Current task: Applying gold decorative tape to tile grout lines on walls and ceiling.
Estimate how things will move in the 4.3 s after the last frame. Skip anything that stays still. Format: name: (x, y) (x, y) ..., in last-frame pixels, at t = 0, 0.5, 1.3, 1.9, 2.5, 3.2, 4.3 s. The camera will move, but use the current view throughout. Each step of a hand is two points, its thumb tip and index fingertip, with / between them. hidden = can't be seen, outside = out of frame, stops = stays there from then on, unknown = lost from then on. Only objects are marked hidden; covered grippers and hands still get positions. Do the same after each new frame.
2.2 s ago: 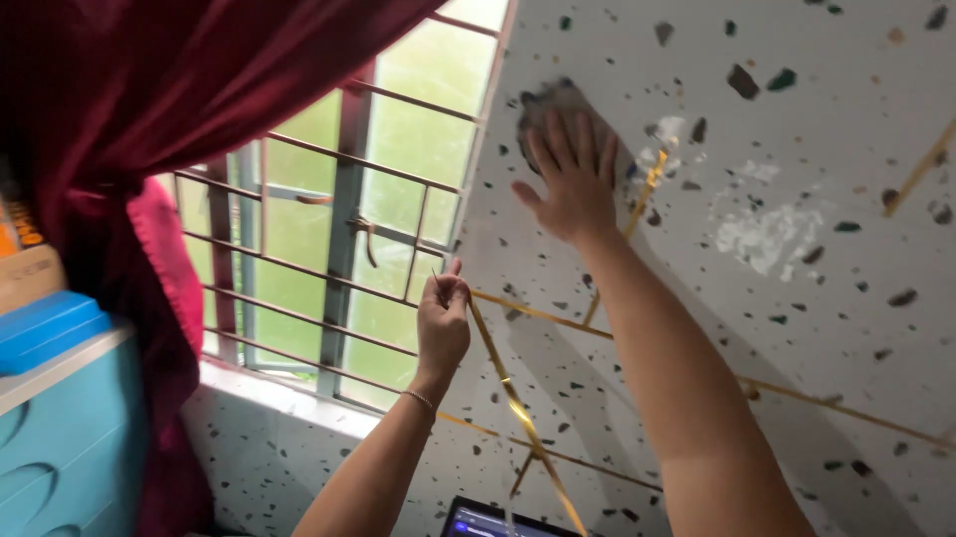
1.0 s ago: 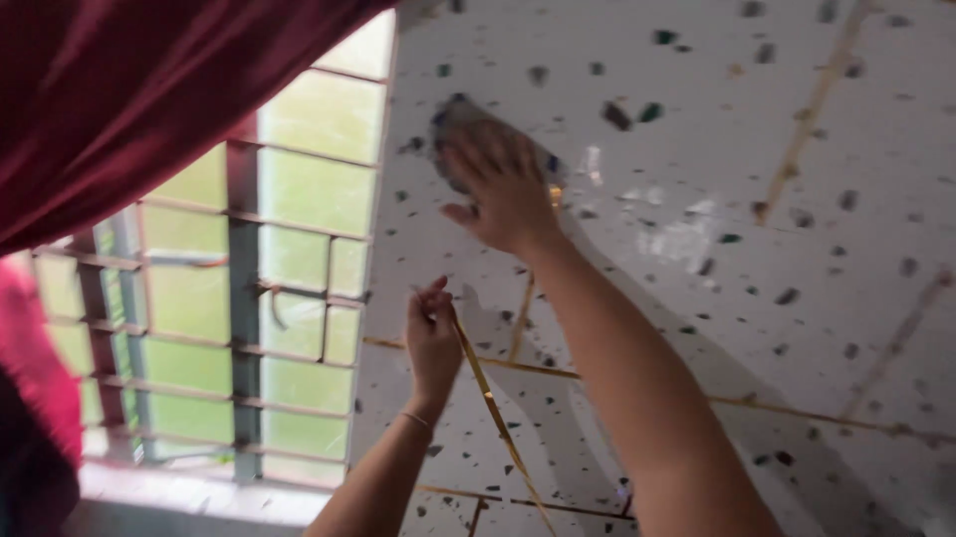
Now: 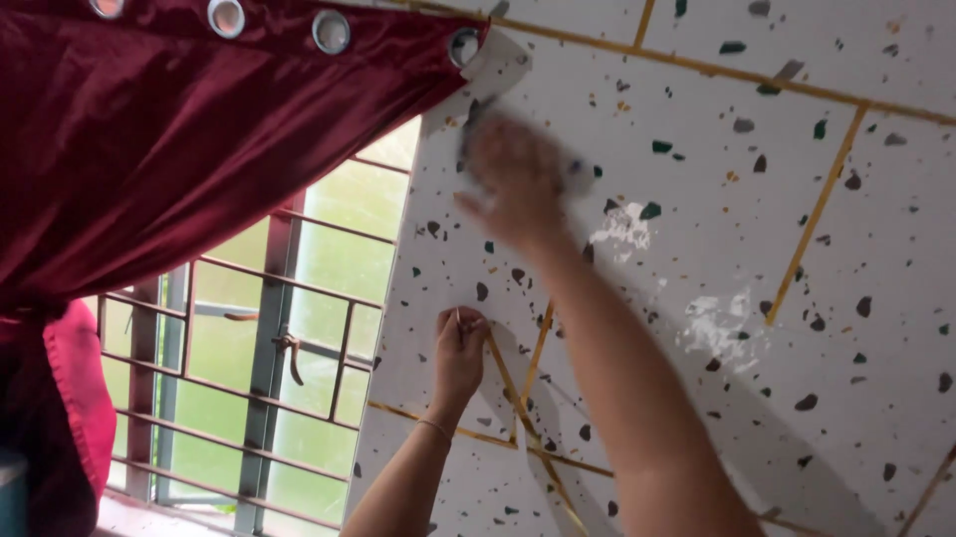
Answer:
grey cleaning cloth: (511, 149) (529, 85) (808, 170) (784, 167) (807, 233) (700, 180) (566, 158)
right hand: (458, 200)/(475, 137) (469, 125)/(507, 68) (741, 148)/(810, 143) (795, 174)/(789, 158) (820, 232)/(820, 216) (686, 194)/(713, 152) (560, 179)/(558, 129)

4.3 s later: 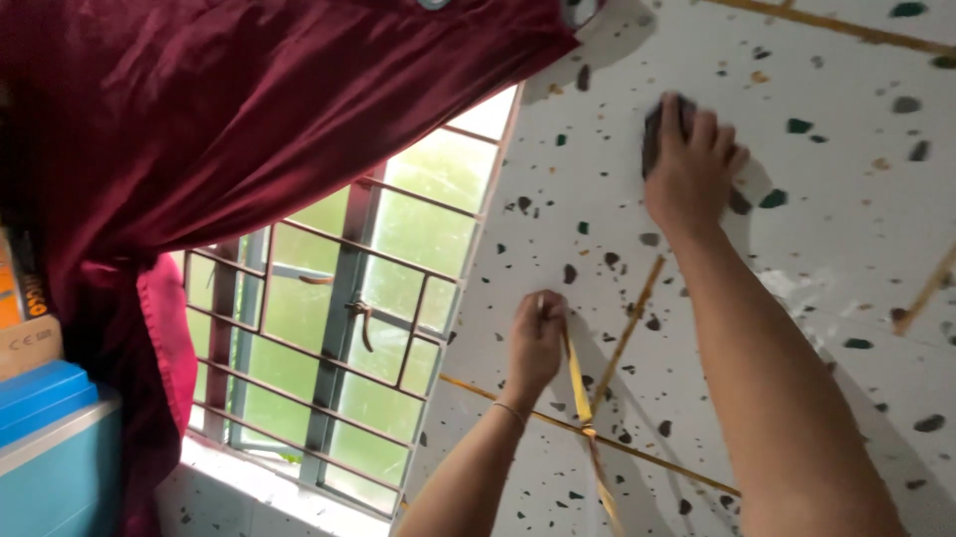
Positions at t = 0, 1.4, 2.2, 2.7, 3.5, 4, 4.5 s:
grey cleaning cloth: (669, 134) (692, 304) (820, 400) outside outside outside outside
long gold tape strip: (586, 418) (660, 473) (773, 509) (777, 504) (745, 483) (757, 474) (769, 475)
small black-handled scissors: (539, 307) (616, 338) (726, 368) (732, 371) (713, 370) (715, 369) (724, 374)
left hand: (555, 314)/(559, 303) (637, 328)/(630, 324) (753, 348)/(743, 343) (755, 347)/(746, 347) (732, 349)/(728, 345) (735, 350)/(731, 350) (744, 353)/(741, 353)
right hand: (659, 157)/(664, 102) (687, 308)/(684, 285) (837, 396)/(847, 384) outside outside (926, 367)/outside outside

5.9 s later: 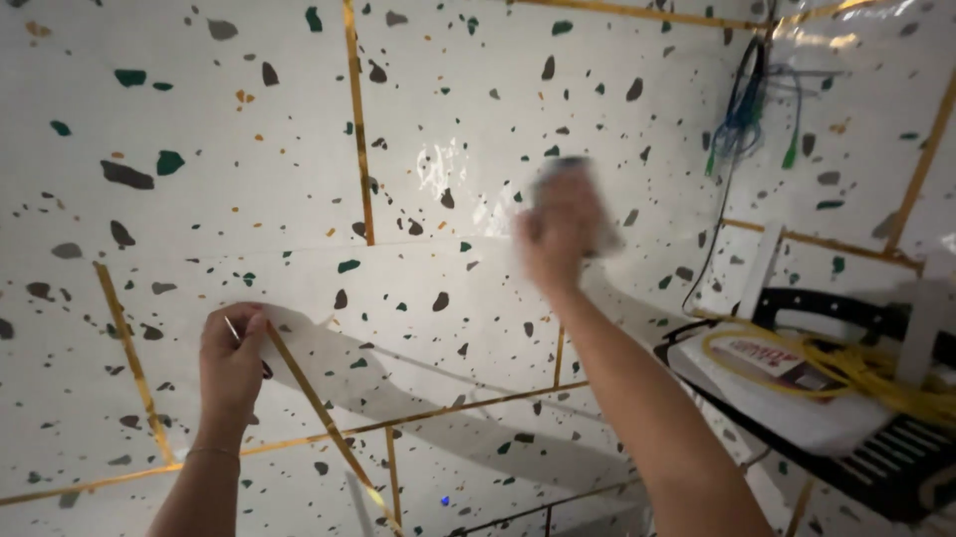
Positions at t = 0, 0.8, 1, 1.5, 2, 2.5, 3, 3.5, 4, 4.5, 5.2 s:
grey cleaning cloth: (571, 201) (676, 231) (570, 235) (572, 305) (208, 308) (50, 448) outside (304, 240) (460, 293) (536, 379) (548, 345)
long gold tape strip: (332, 427) (334, 429) (337, 437) (307, 441) (175, 529) outside outside outside (357, 510) (333, 477) (336, 475)
small black-handled scissors: (248, 348) (248, 346) (245, 345) (149, 380) (35, 421) hidden hidden hidden (256, 360) (256, 382) (258, 383)
left hand: (261, 317)/(259, 314) (260, 316)/(260, 311) (258, 315)/(258, 309) (255, 314)/(253, 308) (78, 396)/(92, 397) outside outside outside/(1, 467) (275, 347)/(281, 349) (277, 352)/(279, 353) (273, 355)/(273, 351)
right hand: (526, 214)/(530, 223) (657, 200)/(692, 219) (524, 241)/(561, 220) (532, 292)/(573, 278) (167, 361)/(164, 299) outside outside (254, 283)/(261, 230) (415, 321)/(432, 266) (515, 413)/(508, 382) (509, 357)/(541, 324)

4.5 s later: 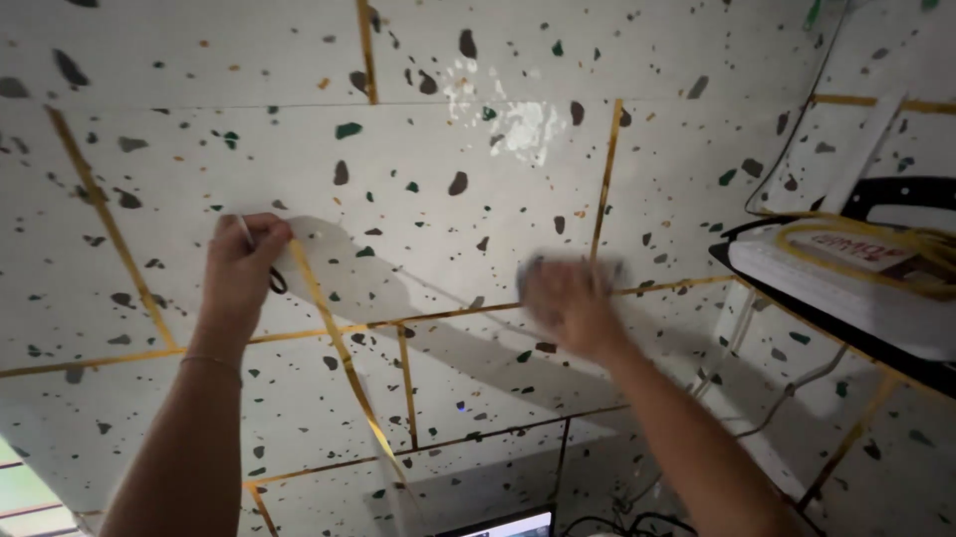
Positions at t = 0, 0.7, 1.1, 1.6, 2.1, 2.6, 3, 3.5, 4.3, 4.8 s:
grey cleaning cloth: (562, 283) (578, 245) (223, 108) (372, 98) (595, 167) (154, 350) outside (627, 476) (593, 384) (660, 419)
long gold tape strip: (347, 361) (350, 360) (292, 410) (311, 416) (273, 401) (198, 424) (34, 441) (353, 358) outside outside
small black-handled scissors: (263, 260) (266, 263) (206, 326) (215, 309) (128, 303) (73, 298) (15, 293) outside (460, 331) (544, 366)
left hand: (283, 229)/(286, 231) (280, 234)/(279, 230) (217, 276)/(228, 268) (213, 247)/(230, 250) (146, 224)/(163, 224) (53, 235)/(73, 233) outside outside (513, 341)/(508, 291) (600, 396)/(534, 250)
right hand: (538, 317)/(532, 286) (534, 257)/(572, 222) (158, 181)/(166, 96) (330, 145)/(330, 77) (594, 189)/(587, 181) (52, 275)/(94, 249) outside/(49, 525) (547, 433)/(563, 436) (517, 320)/(532, 291) (604, 371)/(593, 351)

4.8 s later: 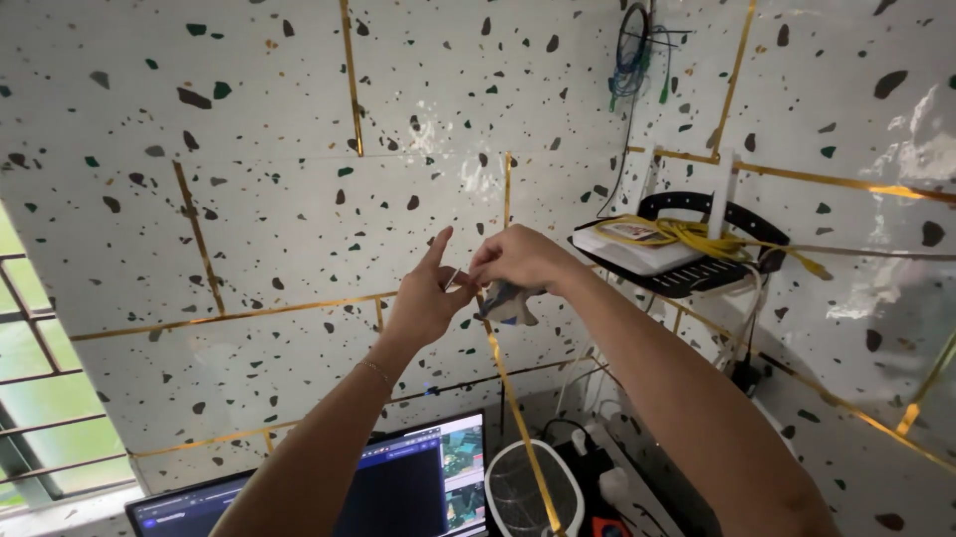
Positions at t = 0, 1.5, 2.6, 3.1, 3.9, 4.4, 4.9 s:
grey cleaning cloth: (506, 303) (610, 182) (593, 168) (615, 167) (613, 158) (609, 157) (601, 160)
long gold tape strip: (512, 403) (398, 365) (468, 256) (477, 260) (479, 233) (481, 244) (482, 248)
small black-handled scissors: (451, 280) (332, 294) (447, 163) (450, 169) (450, 167) (461, 167) (463, 168)
left hand: (476, 290)/(445, 227) (363, 244)/(375, 239) (470, 167)/(449, 166) (459, 190)/(458, 179) (473, 167)/(455, 175) stops
right hand: (478, 280)/(476, 275) (631, 135)/(630, 137) (621, 152)/(615, 149) (636, 159)/(633, 155) (635, 148)/(630, 148) (628, 150)/(620, 158) (621, 155)/(630, 150)

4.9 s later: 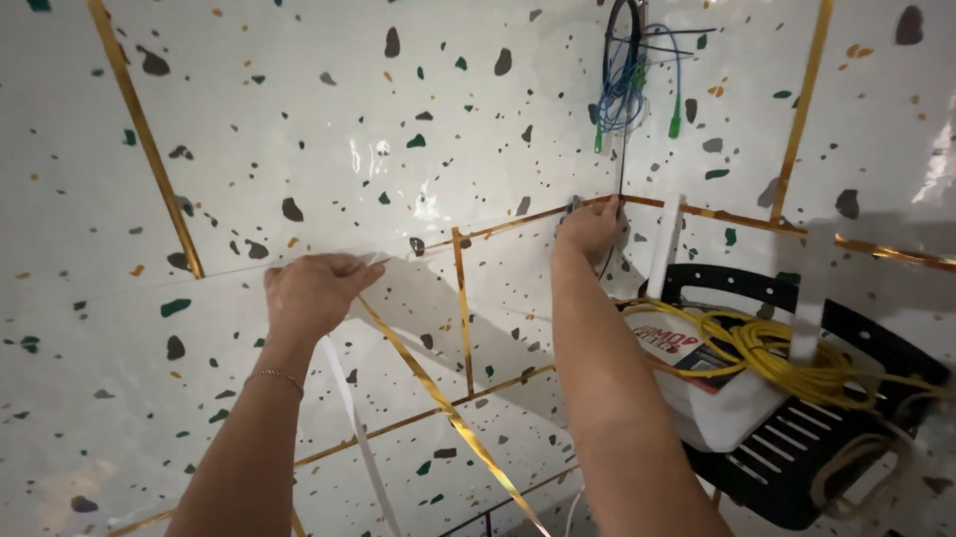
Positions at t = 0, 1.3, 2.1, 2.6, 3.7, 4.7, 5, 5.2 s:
grey cleaning cloth: (574, 213) hidden (581, 267) (524, 221) (605, 180) (457, 221) (346, 413) (279, 438)
long gold tape strip: (418, 373) (444, 371) (410, 354) (418, 362) (425, 361) (383, 457) (428, 495) (366, 498)
small black-handled scissors: (370, 264) (366, 265) (341, 247) hidden hidden (259, 357) (237, 364) (94, 461)
left hand: (383, 269)/(360, 277) (377, 272)/(354, 281) (361, 244)/(346, 271) (359, 244)/(346, 268) (348, 245)/(344, 269) (291, 376)/(264, 405) (256, 376)/(254, 406) (165, 408)/(167, 450)
right hand: (601, 207)/(611, 196) (627, 196)/(619, 201) (590, 231)/(612, 195) (539, 196)/(550, 190) (604, 187)/(604, 182) (454, 255)/(454, 234) (379, 314)/(327, 337) (297, 343)/(287, 365)

